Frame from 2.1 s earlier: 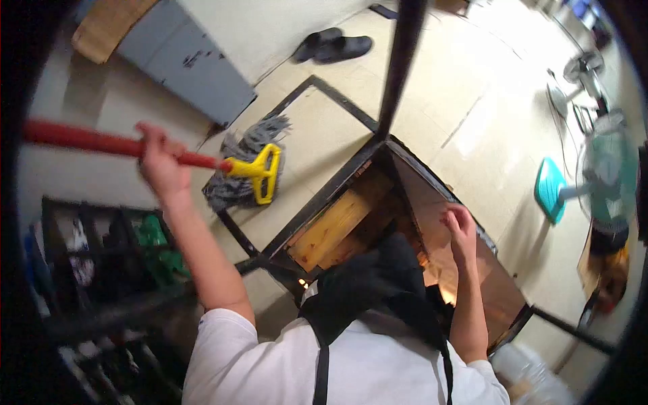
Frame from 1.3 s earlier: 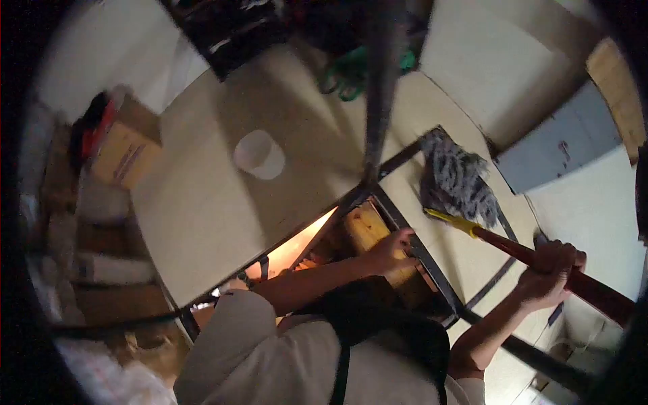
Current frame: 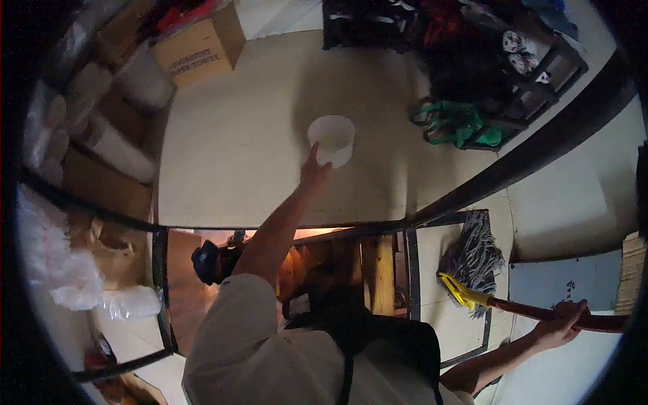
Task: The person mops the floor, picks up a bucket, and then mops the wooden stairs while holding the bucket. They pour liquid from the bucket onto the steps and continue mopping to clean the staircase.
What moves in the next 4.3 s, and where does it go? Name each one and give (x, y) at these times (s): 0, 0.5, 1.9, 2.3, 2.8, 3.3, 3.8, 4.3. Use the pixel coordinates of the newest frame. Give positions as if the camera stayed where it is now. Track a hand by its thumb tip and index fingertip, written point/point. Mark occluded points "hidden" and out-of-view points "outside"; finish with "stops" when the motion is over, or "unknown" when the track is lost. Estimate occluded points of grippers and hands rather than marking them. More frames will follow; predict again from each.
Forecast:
string mop with red handle and yellow clamp: (486, 300) (485, 292) (507, 290) (520, 332) (506, 293) (441, 217) (408, 192) (386, 104)
small white plastic bucket: (331, 140) (348, 147) (443, 170) stops
left hand: (330, 162)/(315, 142) (345, 168)/(341, 163) (422, 246)/(417, 224) (506, 351)/(517, 333) (502, 280)/(503, 270) (442, 222)/(441, 204) (441, 228)/(431, 225) (414, 136)/(409, 129)
right hand: (583, 303)/(581, 304) (579, 315)/(579, 313) (563, 348)/(549, 347) unknown

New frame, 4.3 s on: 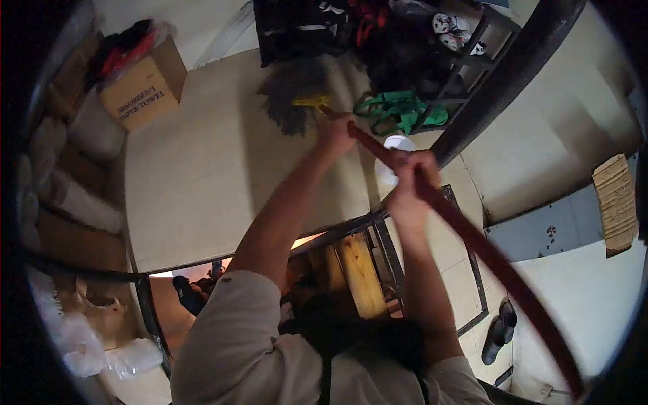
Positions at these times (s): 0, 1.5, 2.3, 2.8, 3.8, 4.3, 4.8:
string mop with red handle and yellow clamp: (324, 108) (237, 201) (186, 223) (135, 203) (310, 221) (159, 236) (165, 203)
left hand: (358, 133)/(352, 127) (319, 231)/(307, 227) (278, 224)/(265, 212) (176, 210)/(168, 199) (412, 250)/(404, 238) (217, 226)/(214, 224) (211, 195)/(200, 189)
right hand: (402, 159)/(403, 166) (514, 347)/(492, 335) (465, 245)/(446, 247) (201, 232)/(201, 221) unknown

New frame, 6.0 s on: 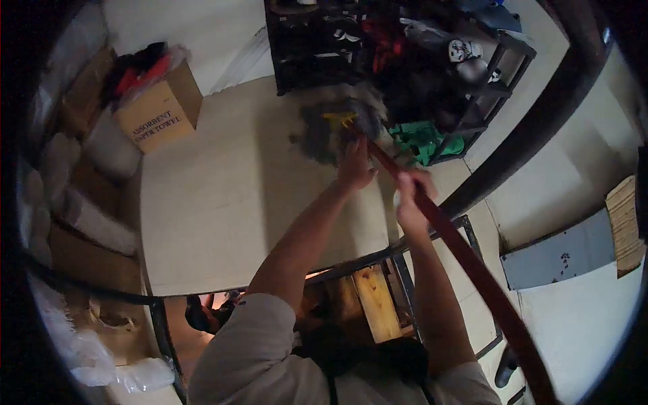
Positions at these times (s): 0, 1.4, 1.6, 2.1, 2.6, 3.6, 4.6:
string mop with red handle and yellow clamp: (349, 124) (240, 212) (222, 220) (366, 251) (355, 274) (310, 222) (225, 145)
left hand: (373, 170)/(364, 138) (269, 228)/(260, 228) (251, 231)/(242, 232) (421, 280)/(410, 272) (424, 303)/(418, 296) (370, 244)/(357, 241) (305, 217)/(278, 188)
right hand: (401, 176)/(404, 177) (367, 273)/(363, 267) (341, 275)/(340, 269) (593, 336)/(580, 326) (594, 343)/(584, 339) unknown

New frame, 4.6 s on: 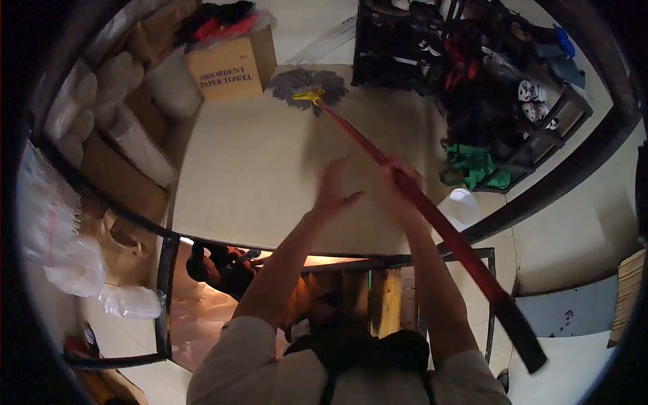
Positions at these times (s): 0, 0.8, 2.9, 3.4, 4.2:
string mop with red handle and yellow clamp: (319, 102) (291, 173) hidden (491, 356) (444, 353)
left hand: (362, 194)/(346, 160) (381, 211)/(374, 205) unknown
right hand: (380, 172)/(386, 165) (566, 317)/(558, 311) unknown

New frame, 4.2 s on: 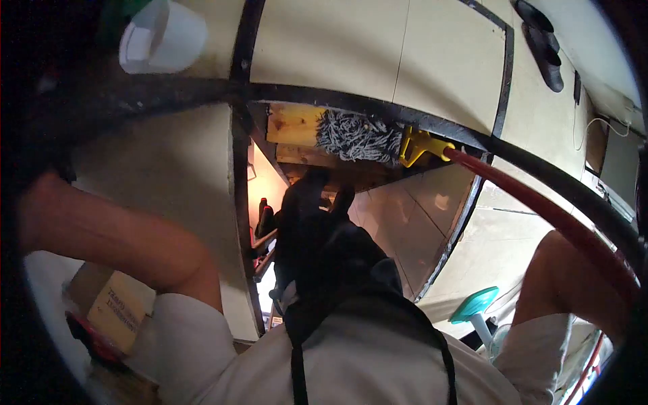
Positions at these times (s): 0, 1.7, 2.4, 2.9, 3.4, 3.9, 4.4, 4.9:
string mop with red handle and yellow clamp: (447, 152) hidden (428, 200) (344, 239) (435, 228) (459, 196) (339, 156) (445, 181)

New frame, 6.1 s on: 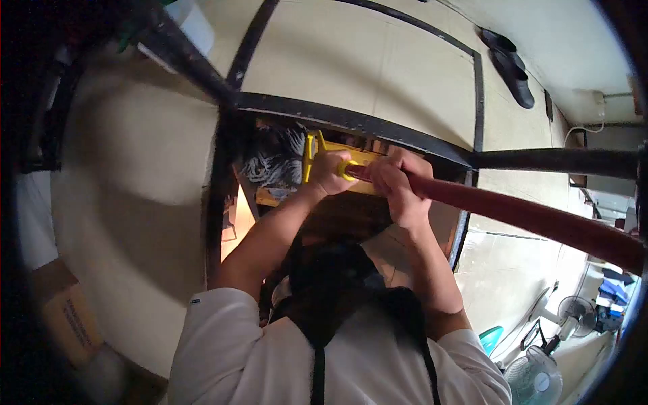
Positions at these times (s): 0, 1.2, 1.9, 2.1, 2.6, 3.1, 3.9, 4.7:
string mop with red handle and yellow clamp: (347, 170) (270, 158) (448, 197) (429, 196) (267, 167) (424, 187) (277, 158) (466, 266)
left hand: (364, 176)/(349, 168) (295, 163)/(291, 154) (457, 204)/(448, 196) (434, 204)/(429, 196) (291, 171)/(281, 163) (432, 194)/(423, 186) (295, 163)/(293, 155) (466, 275)/(463, 259)
right hand: (384, 168)/(388, 181) (274, 149)/(281, 152) (470, 195)/(469, 202) (455, 195)/(452, 201) (270, 174)/(269, 174) (449, 183)/(446, 190) (287, 154)/(293, 155) (529, 316)/(527, 314)

